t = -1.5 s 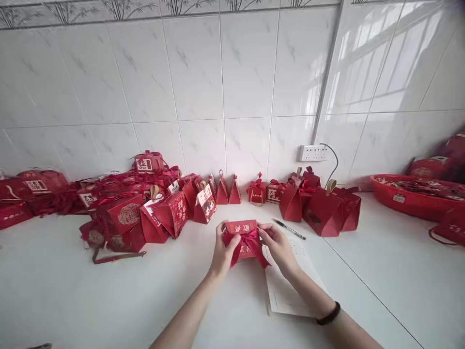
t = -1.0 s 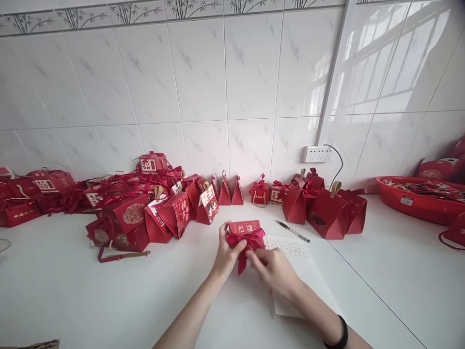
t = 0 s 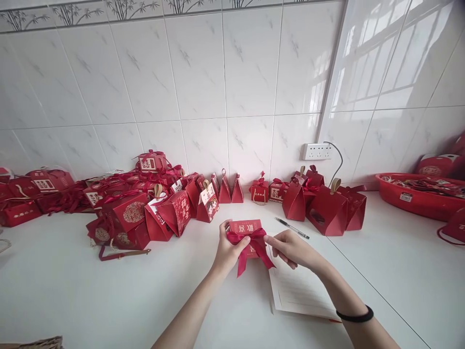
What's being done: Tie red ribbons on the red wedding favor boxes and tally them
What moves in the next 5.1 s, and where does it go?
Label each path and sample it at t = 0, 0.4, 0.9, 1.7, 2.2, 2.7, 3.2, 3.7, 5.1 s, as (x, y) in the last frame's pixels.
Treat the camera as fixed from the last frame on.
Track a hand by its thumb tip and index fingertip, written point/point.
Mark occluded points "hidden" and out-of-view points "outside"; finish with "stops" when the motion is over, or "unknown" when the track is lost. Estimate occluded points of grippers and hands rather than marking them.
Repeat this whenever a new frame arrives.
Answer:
left hand: (249, 235)/(233, 222) (248, 235)/(233, 223) (248, 234)/(234, 220) (228, 224)/(231, 230) (232, 226)/(234, 234) (235, 227)/(233, 236) (233, 227)/(235, 232) (232, 227)/(236, 227) (242, 231)/(228, 221)
right hand: (262, 236)/(278, 258) (264, 260)/(279, 270) (268, 224)/(270, 238) (261, 226)/(267, 236) (261, 226)/(268, 236) (261, 226)/(267, 236) (262, 226)/(267, 236) (263, 225)/(268, 236) (246, 259)/(255, 273)

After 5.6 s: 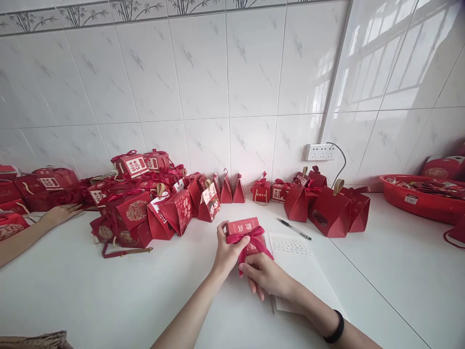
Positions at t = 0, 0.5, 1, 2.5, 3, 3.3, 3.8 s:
left hand: (248, 234)/(230, 223) (247, 236)/(231, 224) (246, 234)/(231, 223) (238, 228)/(234, 231) (233, 227)/(232, 231) stops
right hand: (239, 266)/(246, 280) (238, 269)/(244, 284) (259, 234)/(270, 252) (259, 232)/(267, 241) (258, 233)/(268, 242) (260, 230)/(268, 240) (258, 237)/(264, 225)

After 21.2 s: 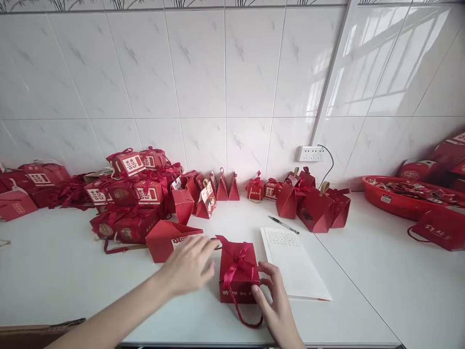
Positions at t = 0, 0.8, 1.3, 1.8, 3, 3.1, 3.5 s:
square red gift box with gold emblem, bow and cord handle: (238, 272) (239, 272) (249, 300) stops
tapered red favor box with white illustrated panel and gold loop: (170, 240) (178, 245) (191, 234) (203, 247) (201, 249) (200, 249) (199, 252)
left hand: (211, 263)/(220, 244) (190, 241)/(197, 234) (189, 223)/(184, 219) (198, 234)/(197, 230) (195, 230)/(195, 232) (195, 230)/(196, 232) (197, 232)/(193, 238)
right hand: (257, 284)/(259, 265) (243, 285)/(255, 238) (251, 315)/(260, 267) (257, 254)/(252, 245) (212, 226)/(210, 232) (212, 226)/(211, 232) (210, 228)/(208, 226)

